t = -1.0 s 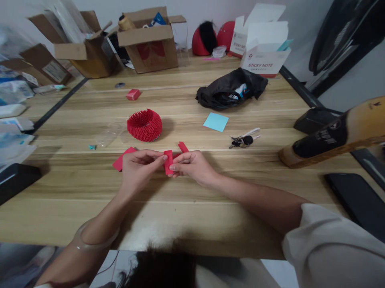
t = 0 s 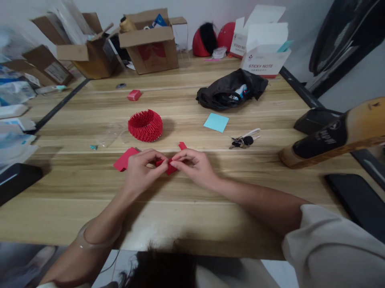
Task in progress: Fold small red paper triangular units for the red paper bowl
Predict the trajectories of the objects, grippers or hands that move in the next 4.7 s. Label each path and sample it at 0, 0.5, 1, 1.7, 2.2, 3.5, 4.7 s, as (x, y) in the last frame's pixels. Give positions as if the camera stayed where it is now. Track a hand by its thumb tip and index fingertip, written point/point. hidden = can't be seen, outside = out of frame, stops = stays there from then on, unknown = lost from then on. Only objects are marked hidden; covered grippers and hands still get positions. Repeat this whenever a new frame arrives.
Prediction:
small folded red paper: (170, 163) (170, 162) (170, 162) (171, 162) (170, 161) (160, 153) hidden
small folded red paper: (182, 146) (182, 146) (182, 146) (182, 146) (182, 146) (176, 150) (164, 160)
left hand: (169, 161)/(167, 164) (169, 161)/(169, 161) (172, 164)/(171, 160) (169, 165)/(171, 160) (170, 163)/(170, 160) (160, 149)/(160, 147) (172, 160)/(171, 156)
right hand: (172, 163)/(173, 163) (170, 163)/(170, 160) (172, 159)/(176, 159) (171, 162)/(177, 161) (172, 162)/(175, 162) (182, 154)/(174, 152) (175, 163)/(174, 157)

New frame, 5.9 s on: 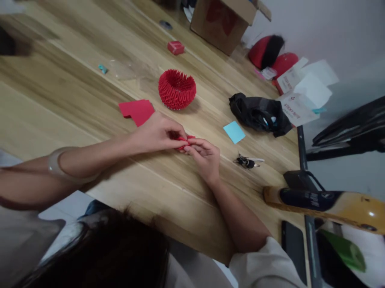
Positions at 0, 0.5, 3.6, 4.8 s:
right hand: (185, 147)/(187, 142) (191, 141)/(191, 141) unknown

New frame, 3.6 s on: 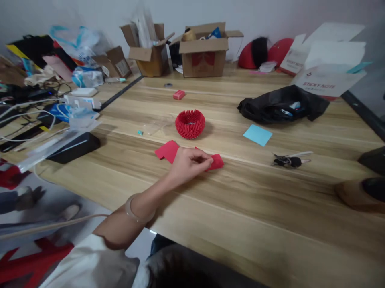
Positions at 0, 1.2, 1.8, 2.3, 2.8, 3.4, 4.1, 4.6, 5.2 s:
small folded red paper: (211, 160) (208, 159) (208, 162) (209, 160) (198, 150) (197, 149) (195, 149) (196, 147) (196, 145)
small folded red paper: hidden hidden hidden hidden (211, 161) (211, 160) (218, 156) (218, 159) (214, 164)
left hand: (213, 161)/(212, 166) (211, 160)/(210, 165) (208, 161)/(209, 168) (210, 159)/(210, 166) (201, 151)/(202, 155) (199, 151)/(200, 153) (196, 151)/(195, 156) (204, 153)/(200, 152) (214, 162)/(210, 161)

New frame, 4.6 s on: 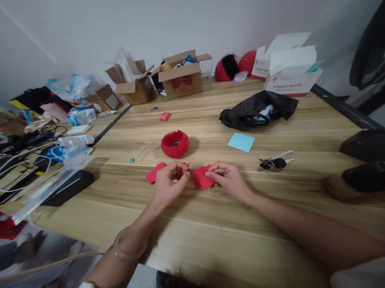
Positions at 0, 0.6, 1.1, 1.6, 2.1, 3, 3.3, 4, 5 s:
small folded red paper: (203, 176) (200, 182) (203, 184) (203, 186) (204, 186) (203, 188) (202, 183) (196, 178) (198, 180)
left hand: (189, 172)/(186, 171) (200, 180)/(196, 179) (203, 182)/(201, 179) (204, 182)/(200, 181) (204, 182)/(201, 181) (202, 181)/(199, 185) (200, 178)/(197, 182) (193, 178)/(190, 180) (198, 179)/(199, 182)
right hand: (204, 174)/(207, 176) (199, 186)/(203, 182) (201, 183)/(207, 181) (202, 178)/(203, 182) (201, 180)/(205, 183) (201, 179)/(202, 187) (200, 182)/(204, 189) (202, 180)/(203, 186) (201, 183)/(200, 184)

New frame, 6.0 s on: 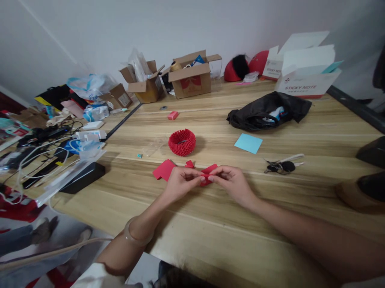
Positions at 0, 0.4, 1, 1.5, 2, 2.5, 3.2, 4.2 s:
small folded red paper: (205, 177) (205, 177) (206, 179) (205, 177) (182, 165) stops
left hand: (208, 180)/(207, 178) (208, 180)/(209, 179) (208, 180)/(209, 181) (203, 176)/(205, 177) (186, 167)/(185, 164) (200, 174)/(199, 170) (207, 178)/(205, 184) (210, 181)/(207, 174)
right hand: (207, 178)/(209, 179) (207, 178)/(211, 180) (207, 178)/(211, 181) (207, 177)/(208, 182) (207, 184)/(206, 183) (215, 167)/(212, 174) (206, 179)/(208, 183) (209, 172)/(212, 181)

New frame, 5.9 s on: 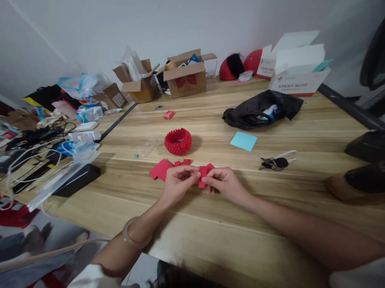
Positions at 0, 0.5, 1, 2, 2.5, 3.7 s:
right hand: (200, 180)/(204, 187) (204, 173)/(208, 179) (204, 175)/(204, 182) (204, 174)/(207, 174) stops

